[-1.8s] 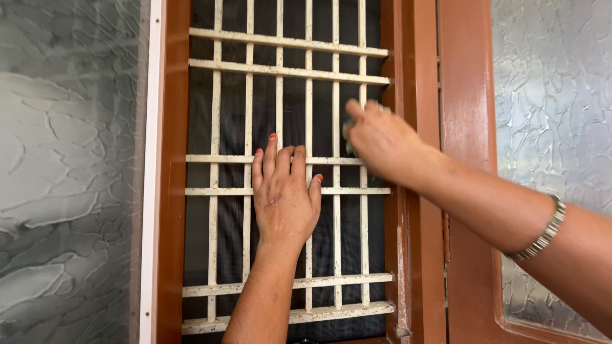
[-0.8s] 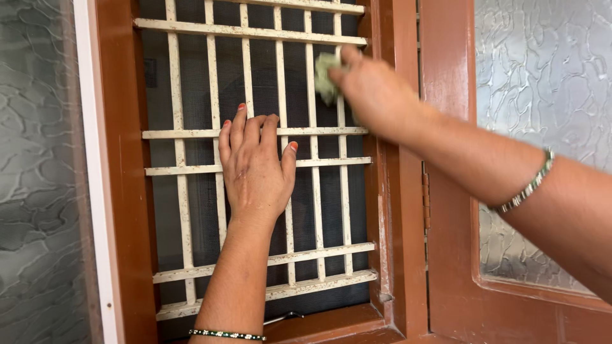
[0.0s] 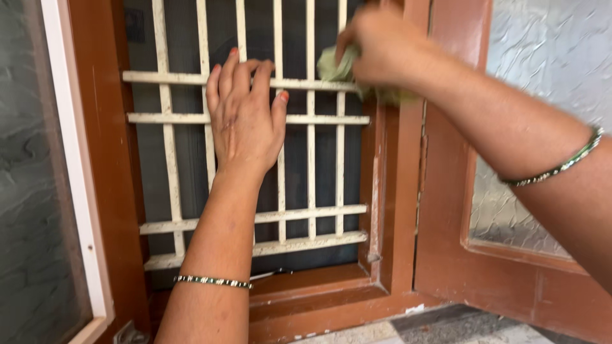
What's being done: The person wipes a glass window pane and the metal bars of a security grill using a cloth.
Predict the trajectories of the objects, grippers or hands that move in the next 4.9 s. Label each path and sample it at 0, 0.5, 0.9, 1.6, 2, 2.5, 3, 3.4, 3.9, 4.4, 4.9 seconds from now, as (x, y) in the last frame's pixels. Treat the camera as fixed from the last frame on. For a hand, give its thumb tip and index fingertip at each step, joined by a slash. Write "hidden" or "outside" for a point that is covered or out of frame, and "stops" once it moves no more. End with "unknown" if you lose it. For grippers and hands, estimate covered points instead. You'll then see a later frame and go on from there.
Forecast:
light green cloth: (340, 67) (343, 69) (355, 9) (355, 84) outside (347, 9) outside (335, 52) (339, 110) (321, 150) (325, 153)
left hand: (282, 94)/(269, 66) (283, 90)/(270, 64) (284, 93)/(269, 65) (284, 91)/(270, 63) (283, 83)/(269, 56) (282, 84)/(270, 58) (284, 86)/(271, 61) (283, 83)/(269, 57) (311, 44)/(305, 35) (287, 33)/(308, 49) (293, 47)/(312, 64)
right hand: (364, 71)/(346, 53) (363, 74)/(346, 47) (366, 42)/(360, 23) (376, 78)/(376, 67) (388, 18)/(381, 4) (383, 6)/outside outside (343, 50)/(342, 35) (338, 33)/(336, 32) (308, 35)/(334, 33) (318, 71)/(337, 71)

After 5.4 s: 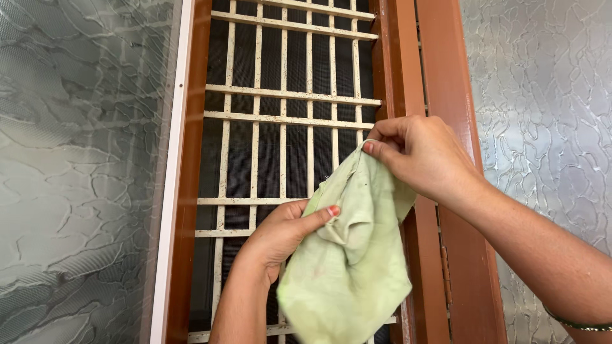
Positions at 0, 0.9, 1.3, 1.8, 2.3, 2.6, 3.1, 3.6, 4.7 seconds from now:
light green cloth: (349, 250) (335, 282) (354, 272) (349, 156) (348, 191) (349, 189) (345, 208) (356, 200) (323, 161)
left hand: (334, 206)/(339, 216) (319, 217)/(330, 210) (313, 223)/(337, 223) (307, 205)/(292, 176) (309, 214)/(293, 192) (304, 214)/(292, 196) (301, 219)/(290, 202) (303, 217)/(291, 200) (300, 210)/(292, 196)
right hand: (364, 153)/(367, 154) (360, 180)/(356, 190) (360, 217)/(354, 218) (361, 174)/(360, 140) (370, 183)/(359, 171) (369, 189)/(352, 179) (363, 199)/(349, 188) (366, 191)/(356, 179) (334, 166)/(331, 144)

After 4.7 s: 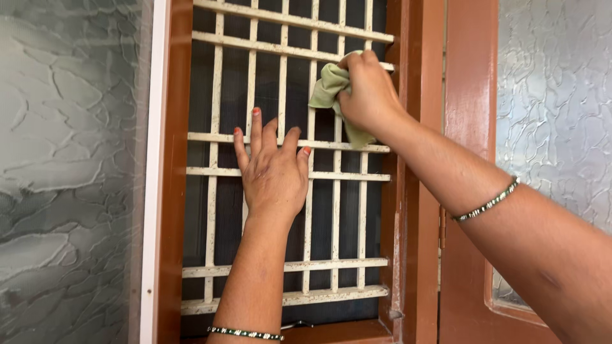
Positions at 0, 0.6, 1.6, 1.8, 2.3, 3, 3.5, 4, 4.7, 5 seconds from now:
light green cloth: (335, 94) (351, 62) (321, 105) (318, 129) (310, 122) (307, 71) (289, 81) (290, 64) (276, 45) (283, 63)
left hand: (305, 146)/(297, 130) (306, 145)/(297, 132) (302, 144)/(290, 121) (299, 145)/(281, 110) (290, 151)/(272, 108) (286, 149)/(278, 110) (280, 145)/(267, 102) (272, 142)/(270, 110) (259, 129)/(246, 95) (254, 129)/(233, 93)
right hand: (347, 100)/(345, 74) (343, 105)/(329, 78) (326, 93)/(326, 70) (331, 132)/(322, 111) (335, 126)/(310, 109) (322, 107)/(304, 78) (293, 97)/(291, 63) (312, 80)/(292, 74) (279, 66)/(280, 54) (276, 116)/(270, 72)

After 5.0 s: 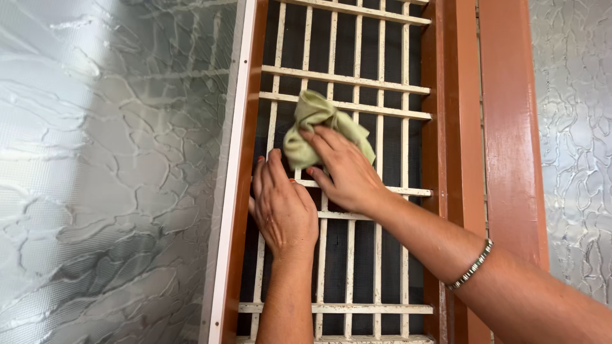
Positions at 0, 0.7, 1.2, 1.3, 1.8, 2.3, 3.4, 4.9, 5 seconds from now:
light green cloth: (316, 124) (298, 140) (290, 104) (296, 111) (307, 133) (290, 84) (267, 126) (388, 165) (374, 167)
left hand: (291, 180)/(273, 150) (285, 187)/(264, 150) (279, 190)/(261, 152) (280, 190)/(262, 153) (282, 184)/(259, 149) (275, 168)/(253, 140) (282, 161)/(259, 133) (323, 185)/(303, 160) (323, 186)/(303, 161)
right hand: (310, 169)/(305, 131) (309, 165)/(297, 145) (303, 130)/(294, 113) (301, 144)/(296, 129) (298, 159)/(287, 145) (295, 110)/(278, 90) (269, 169)/(262, 156) (392, 195)/(376, 179) (383, 195)/(367, 179)

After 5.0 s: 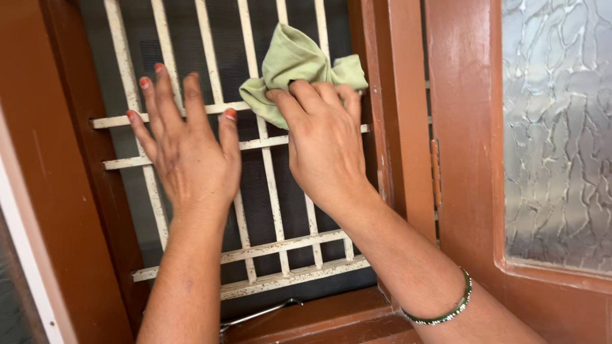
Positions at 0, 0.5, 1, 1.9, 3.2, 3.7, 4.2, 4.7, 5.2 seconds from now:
light green cloth: (296, 71) (287, 92) (303, 86) (316, 123) (340, 135) (338, 131) (332, 142) (322, 146) (325, 137)
left hand: (229, 112)/(191, 78) (228, 103)/(215, 81) (273, 118)/(272, 89) (314, 141)/(303, 110) (329, 153)/(321, 122) (306, 131)/(327, 92) (314, 156)/(316, 132) (298, 133)/(295, 129) (294, 140)/(308, 109)
right hand: (315, 111)/(289, 92) (300, 135)/(272, 108) (306, 122)/(295, 94) (335, 125)/(322, 112) unknown

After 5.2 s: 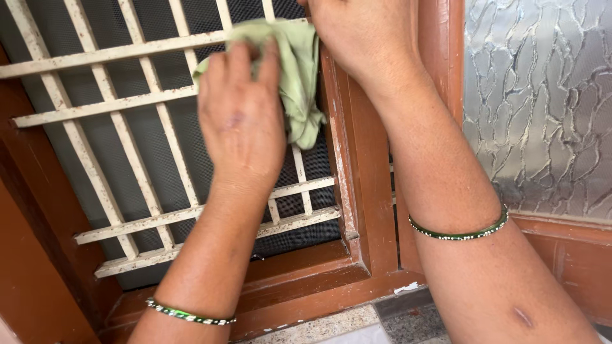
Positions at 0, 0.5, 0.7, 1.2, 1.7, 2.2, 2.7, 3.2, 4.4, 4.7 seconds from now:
light green cloth: (289, 76) (291, 88) (293, 132) (280, 112) (239, 121) (228, 131) (173, 146) (143, 120) (136, 134) (179, 106)
left hand: (253, 82)/(264, 42) (248, 88)/(265, 59) (262, 90)/(268, 78) (247, 99)/(252, 61) (218, 133)/(195, 88) (208, 139)/(168, 93) (212, 163)/(175, 124) (191, 131)/(154, 106) (198, 144)/(152, 124) (209, 122)/(177, 98)

